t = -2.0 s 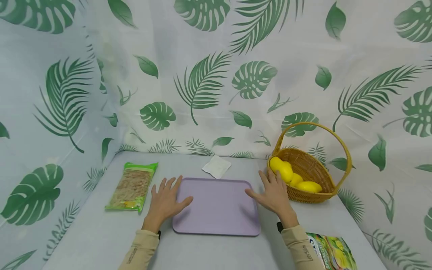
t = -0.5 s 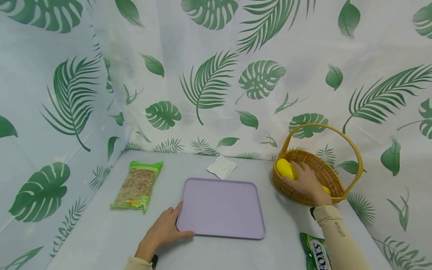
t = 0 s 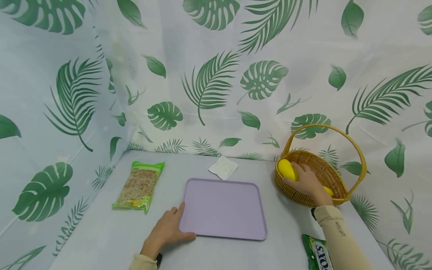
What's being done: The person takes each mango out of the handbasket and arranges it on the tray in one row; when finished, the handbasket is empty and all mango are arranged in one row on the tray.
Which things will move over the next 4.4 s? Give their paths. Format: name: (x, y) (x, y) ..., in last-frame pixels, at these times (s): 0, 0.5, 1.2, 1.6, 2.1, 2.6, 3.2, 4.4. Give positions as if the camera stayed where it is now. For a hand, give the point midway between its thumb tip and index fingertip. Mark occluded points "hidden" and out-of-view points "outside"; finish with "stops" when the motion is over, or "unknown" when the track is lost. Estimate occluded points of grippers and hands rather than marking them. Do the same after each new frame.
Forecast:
yellow mango: (287, 170) (287, 169) (289, 167) (283, 171) (265, 181) (250, 192) (243, 197) (212, 191)
right hand: (294, 171) (292, 170) (294, 166) (287, 169) (269, 180) (256, 190) (247, 194) (217, 190)

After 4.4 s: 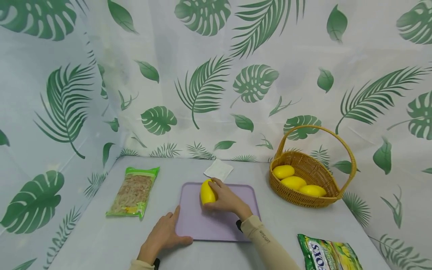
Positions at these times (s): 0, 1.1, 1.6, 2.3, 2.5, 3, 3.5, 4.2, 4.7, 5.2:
yellow mango: (208, 194) (189, 190) (190, 191) stops
right hand: (213, 193) (194, 189) (196, 189) (224, 183) (234, 180) (255, 172) (281, 166) (286, 166) (287, 167) (285, 170)

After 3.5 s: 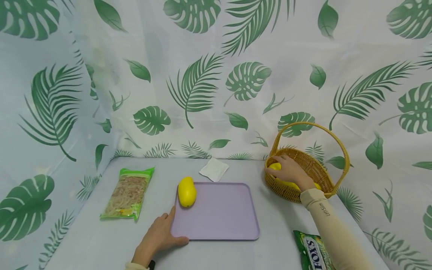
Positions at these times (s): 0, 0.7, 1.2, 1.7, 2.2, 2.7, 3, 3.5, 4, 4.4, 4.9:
yellow mango: (275, 167) (277, 169) (277, 169) (276, 169) (278, 167) (288, 165) (288, 165) (283, 169) (273, 174) (254, 182) (224, 190)
right hand: (276, 164) (281, 163) (282, 164) (280, 167) (283, 165) (291, 162) (293, 163) (289, 167) (277, 173) (258, 182) (230, 188)

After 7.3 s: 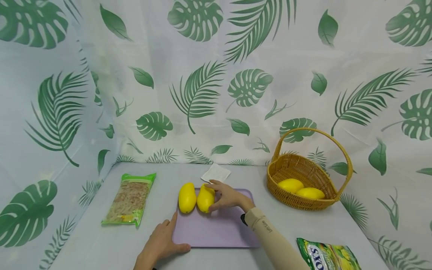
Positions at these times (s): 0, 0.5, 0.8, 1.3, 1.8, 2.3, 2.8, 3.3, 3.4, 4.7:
right hand: (213, 197) (232, 187) (249, 182) (285, 178) (301, 177) (299, 176) (293, 175) (290, 178) (289, 179) (291, 176)

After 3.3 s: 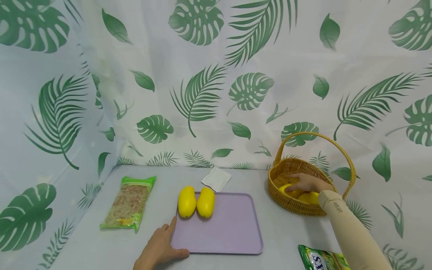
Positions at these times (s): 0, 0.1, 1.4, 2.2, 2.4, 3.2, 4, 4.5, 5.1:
yellow mango: (290, 191) (289, 190) (290, 185) (289, 187) (284, 189) (254, 200) (234, 210) (230, 210) (222, 205)
right hand: (292, 183) (291, 183) (293, 180) (295, 182) (290, 184) (258, 196) (240, 205) (234, 206) (226, 202)

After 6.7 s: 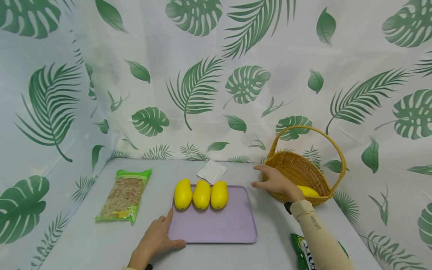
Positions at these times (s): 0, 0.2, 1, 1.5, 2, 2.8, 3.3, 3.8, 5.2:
yellow mango: (306, 192) (306, 192) (306, 192) (306, 192) (297, 191) (296, 187) (299, 185) (279, 181) hidden
right hand: (259, 176) (268, 174) (296, 176) (303, 178) (303, 181) (301, 185) (301, 178) (283, 175) unknown

